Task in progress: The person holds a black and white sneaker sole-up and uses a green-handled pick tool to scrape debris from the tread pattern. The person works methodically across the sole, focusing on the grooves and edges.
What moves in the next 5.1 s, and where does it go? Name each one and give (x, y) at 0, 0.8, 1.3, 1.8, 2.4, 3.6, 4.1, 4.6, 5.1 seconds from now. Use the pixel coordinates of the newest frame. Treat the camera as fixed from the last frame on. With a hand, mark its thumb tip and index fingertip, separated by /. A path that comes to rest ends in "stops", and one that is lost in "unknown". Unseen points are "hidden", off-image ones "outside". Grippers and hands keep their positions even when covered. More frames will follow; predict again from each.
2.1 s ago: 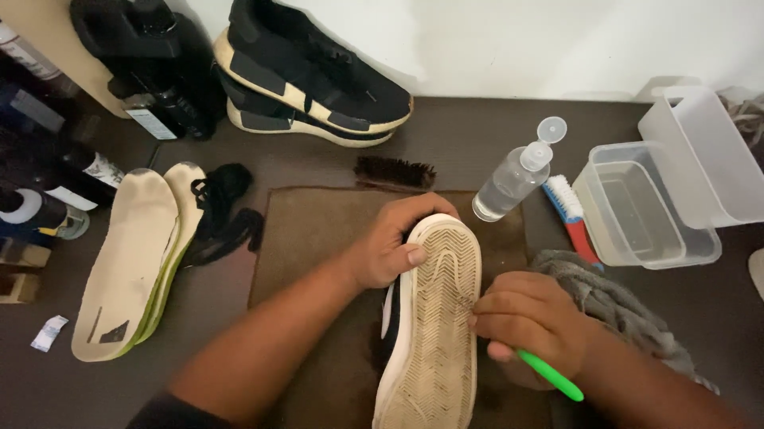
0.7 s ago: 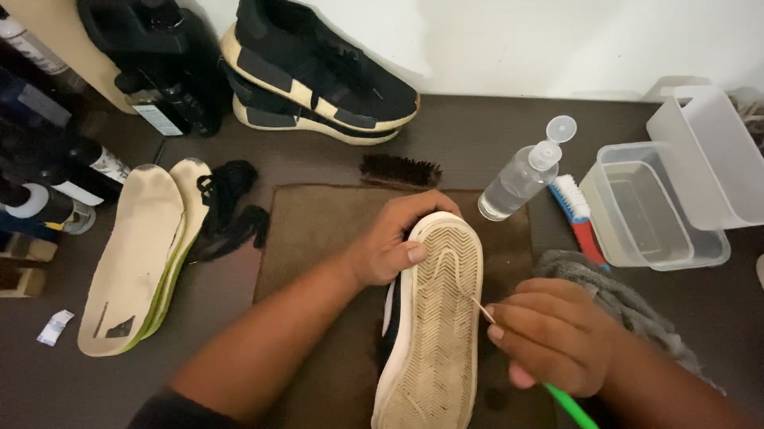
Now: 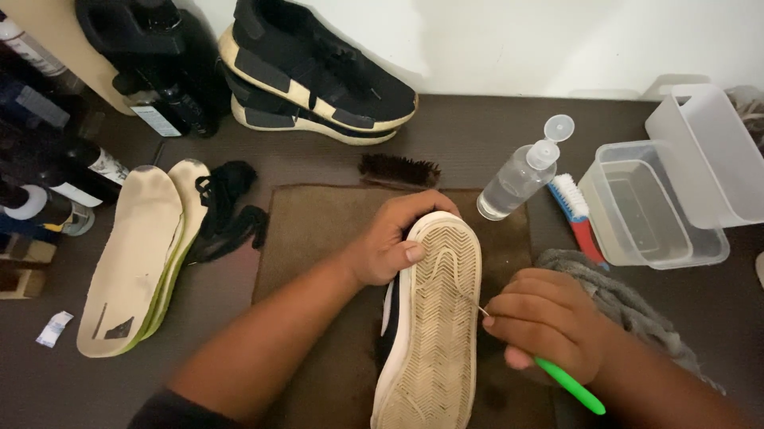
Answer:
green-handled pick tool: (537, 360) (526, 352) (532, 346) (539, 338) (574, 312) (536, 301) (533, 313) (532, 323) (528, 335)
right hand: (512, 364)/(490, 323) (495, 349)/(475, 325) (499, 341)/(480, 321) (513, 337)/(492, 321) (551, 312)/(512, 309) (511, 296)/(489, 304) (507, 311)/(485, 312) (504, 322)/(478, 316) (498, 333)/(478, 318)

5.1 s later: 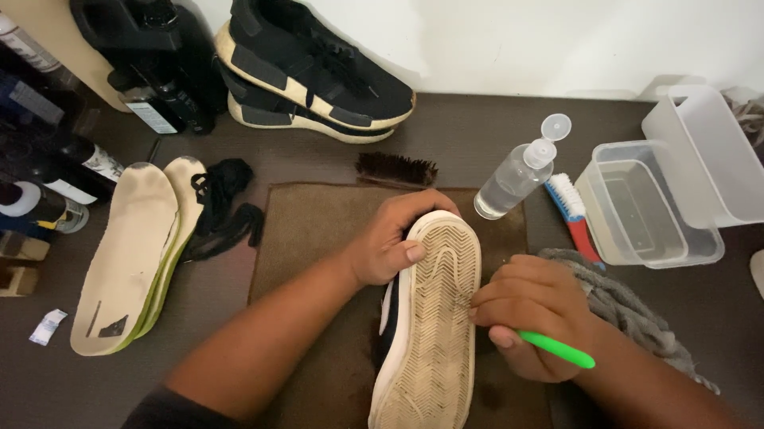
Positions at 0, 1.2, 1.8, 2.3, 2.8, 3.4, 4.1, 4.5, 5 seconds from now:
green-handled pick tool: (526, 335) (537, 346) (488, 382) (487, 384) (526, 381) (505, 398) (477, 380) (478, 338) (473, 333)
right hand: (497, 333)/(476, 318) (506, 334)/(495, 316) (462, 360)/(465, 348) (459, 363)/(462, 352) (497, 356)/(487, 344) (473, 365)/(469, 358) (438, 351)/(439, 342) (442, 320)/(441, 310) (438, 313)/(435, 306)

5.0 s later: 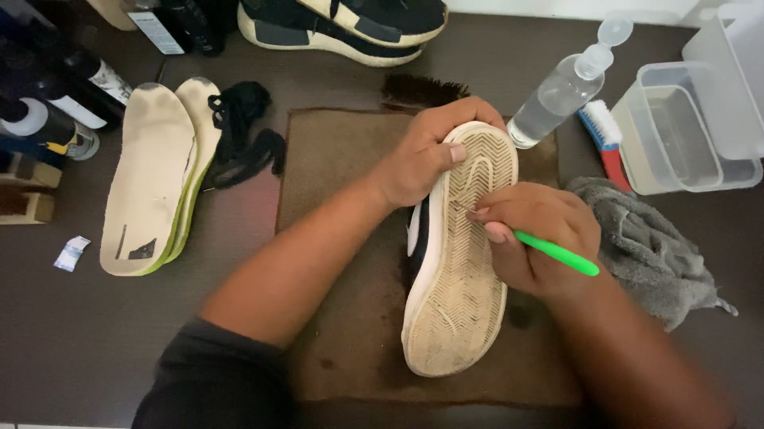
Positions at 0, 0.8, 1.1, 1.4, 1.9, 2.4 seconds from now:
right hand: (492, 221)/(484, 218) (492, 210)/(491, 232) (492, 221)/(483, 217) (481, 216)/(477, 213) stops

